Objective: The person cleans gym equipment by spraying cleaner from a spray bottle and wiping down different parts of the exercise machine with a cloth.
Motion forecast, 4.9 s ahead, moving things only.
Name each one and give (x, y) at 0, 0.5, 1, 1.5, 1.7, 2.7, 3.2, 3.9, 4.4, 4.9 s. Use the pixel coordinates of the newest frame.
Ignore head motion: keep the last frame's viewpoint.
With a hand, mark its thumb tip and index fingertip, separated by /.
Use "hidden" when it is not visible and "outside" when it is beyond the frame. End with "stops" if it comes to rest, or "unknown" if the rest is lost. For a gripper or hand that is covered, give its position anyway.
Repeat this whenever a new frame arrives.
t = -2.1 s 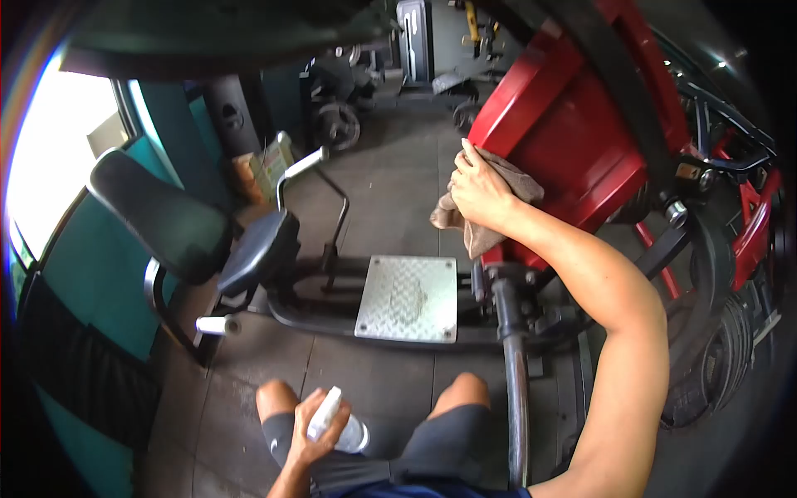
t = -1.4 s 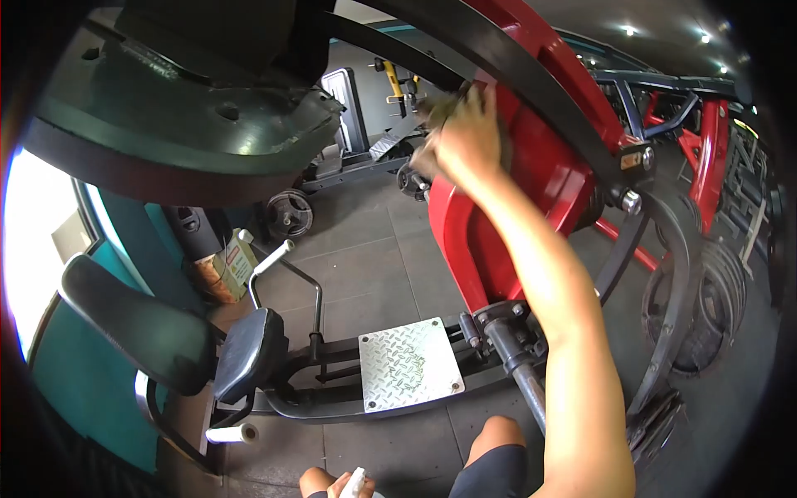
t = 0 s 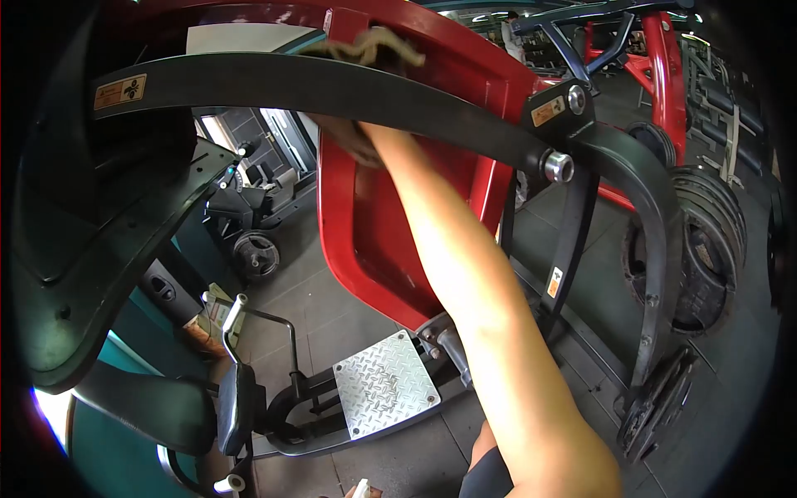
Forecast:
brown cleaning cloth: (361, 87) (429, 106) (328, 186) (320, 61) (323, 51) (394, 316) (509, 302) (338, 194) (377, 272) (452, 217)
clear spray bottle with white nozzle: (362, 491) (365, 494) (370, 497) outside outside outside (390, 411) (376, 431) (381, 491) outside
left hand: (377, 497)/(369, 482) (387, 494)/(380, 480) outside/(379, 493) outside/(367, 492) outside/(367, 492) (399, 496)/(397, 495) (400, 385)/(394, 388) (378, 406)/(376, 413) (386, 476)/(384, 478) (375, 491)/(375, 491)
right hand: (340, 69)/(351, 57) (395, 97)/(424, 77) (308, 202)/(347, 154) (292, 69)/(309, 13) (310, 37)/outside (393, 319)/(412, 288) (519, 296)/(513, 289) (312, 208)/(343, 169) (380, 249)/(377, 244) (452, 227)/(473, 208)

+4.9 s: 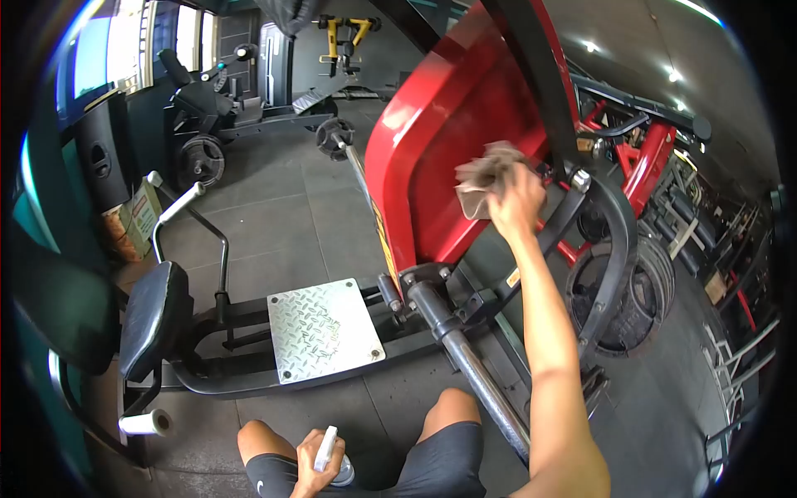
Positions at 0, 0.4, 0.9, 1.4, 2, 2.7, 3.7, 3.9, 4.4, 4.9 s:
brown cleaning cloth: (489, 181) (422, 241) (491, 196) (452, 59) (438, 75) (354, 169) (386, 290) (398, 303) (434, 309) (438, 306)
clear spray bottle with white nozzle: (334, 461) (359, 460) (348, 459) (337, 437) (358, 228) (339, 422) (335, 440) stops
left hand: (343, 443)/(340, 445) (368, 446)/(364, 442) (355, 443)/(350, 437) (346, 417)/(339, 422) (367, 168)/(378, 163) (367, 407)/(359, 408) (359, 425)/(355, 424) (357, 430)/(354, 430) stops
right hand: (490, 187)/(507, 182) (425, 243)/(428, 260) (487, 202)/(511, 186) (410, 82)/(422, 82) (410, 74)/(411, 67) (348, 201)/(353, 167) (374, 283)/(373, 268) (393, 325)/(392, 313) (414, 312)/(436, 286) (423, 311)/(433, 292)

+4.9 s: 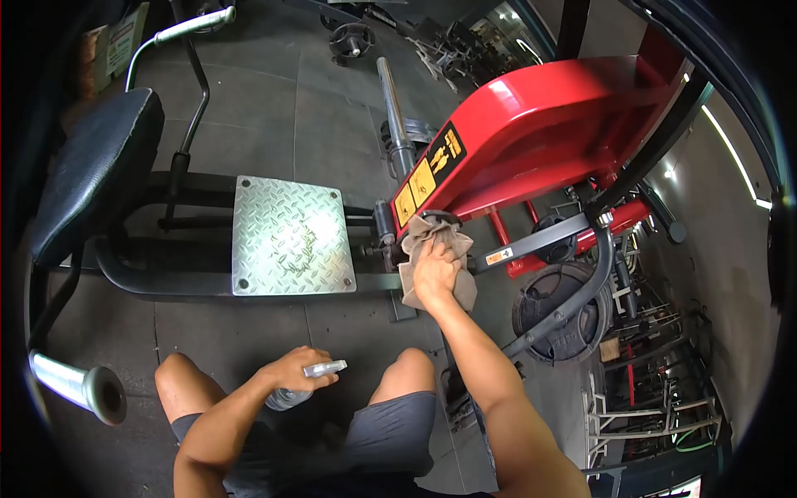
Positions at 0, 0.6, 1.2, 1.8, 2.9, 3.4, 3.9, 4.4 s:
brown cleaning cloth: (436, 259) (612, 159) (587, 82) (627, 69) (421, 203) (480, 172) (494, 166) (548, 127)
clear spray bottle with white nozzle: (299, 388) (288, 382) (289, 381) (305, 375) (276, 383) (275, 391) (330, 420) (472, 464)
left hand: (332, 381)/(327, 377) (325, 372)/(320, 367) (324, 369)/(322, 363) (340, 368)/(339, 358) (311, 374)/(310, 368) (308, 373)/(303, 367) (364, 402)/(347, 395) (468, 480)/(488, 442)
right hand: (420, 258)/(435, 243) (601, 175)/(615, 163) (550, 73)/(582, 61) (595, 32)/(613, 23) (408, 216)/(411, 201) (494, 168)/(480, 162) (517, 153)/(522, 144) (579, 120)/(561, 112)

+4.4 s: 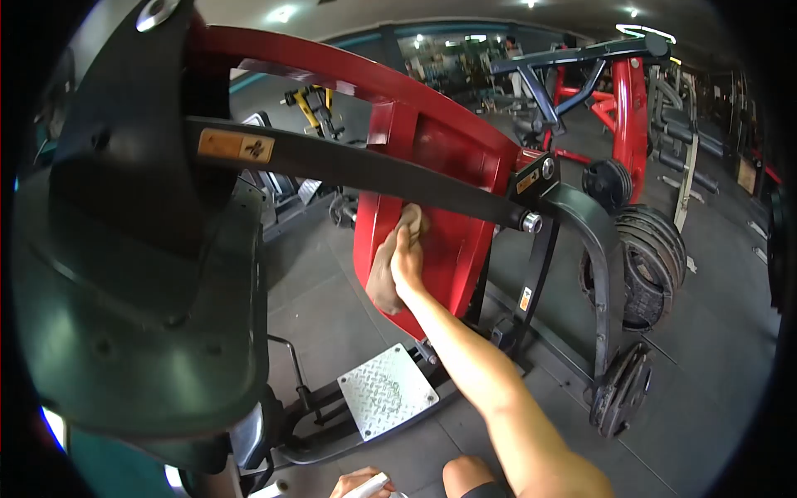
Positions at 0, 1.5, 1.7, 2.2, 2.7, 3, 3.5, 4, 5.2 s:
brown cleaning cloth: (395, 259) hidden hidden hidden hidden (729, 107) (658, 77) (575, 45) (461, 65)
clear spray bottle with white nozzle: (374, 488) hidden hidden hidden hidden (730, 91) (659, 66) (598, 72) (491, 73)

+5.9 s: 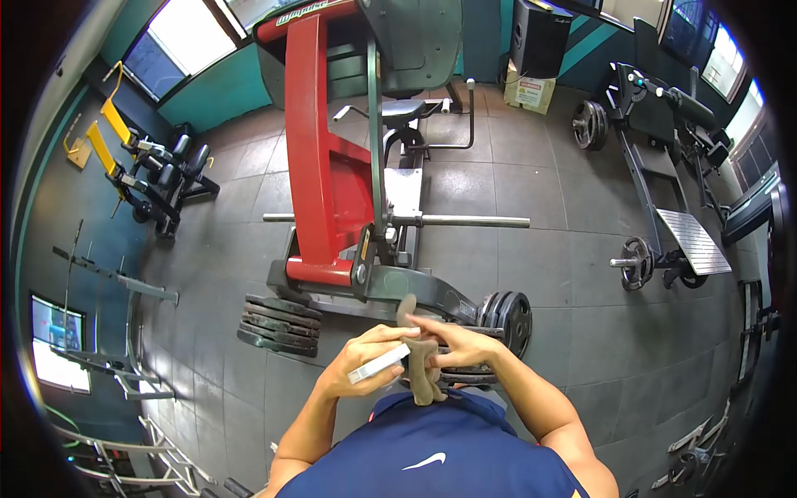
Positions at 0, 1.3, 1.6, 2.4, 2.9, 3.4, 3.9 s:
brown cleaning cloth: (421, 355) (526, 331) (533, 335) (408, 279) (402, 283) (408, 276) (421, 280)
clear spray bottle with white nozzle: (380, 370) (382, 333) (405, 339) (343, 375) (342, 358) (373, 314) (381, 342)
left hand: (399, 371)/(405, 356) (392, 296)/(386, 304) (421, 301)/(414, 309) (351, 363)/(350, 363) (351, 347)/(351, 346) (381, 296)/(380, 295) (385, 317)/(383, 318)
right hand: (428, 367)/(408, 316) (556, 330)/(543, 317) (564, 330)/(546, 318) (377, 277)/(394, 257) (375, 289)/(378, 267) (378, 297)/(380, 273) (422, 297)/(422, 283)

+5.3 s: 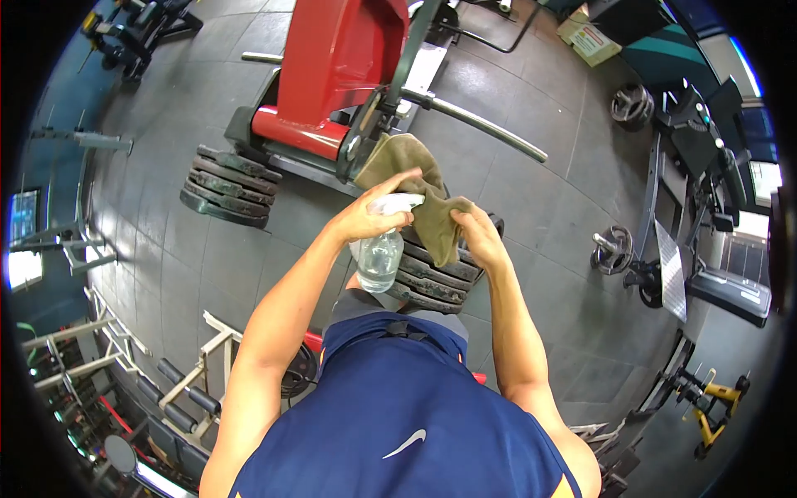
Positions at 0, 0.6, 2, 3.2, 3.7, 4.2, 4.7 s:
brown cleaning cloth: (417, 193) (428, 222) (435, 185) (402, 163) (406, 161) (404, 161) (410, 165)
clear spray bottle with white nozzle: (381, 249) (359, 268) (363, 227) (320, 225) (309, 222) (330, 256) (381, 269)
left hand: (409, 219)/(421, 174) (387, 222)/(398, 215) (401, 194)/(398, 168) (325, 221)/(328, 213) (316, 215)/(320, 213) (329, 245)/(334, 239) (376, 255)/(376, 251)
right hand: (456, 210)/(444, 201) (490, 147)/(497, 140) (467, 212)/(480, 201) (376, 139)/(386, 146) (393, 138)/(403, 143) (365, 159)/(385, 136) (388, 149)/(397, 147)

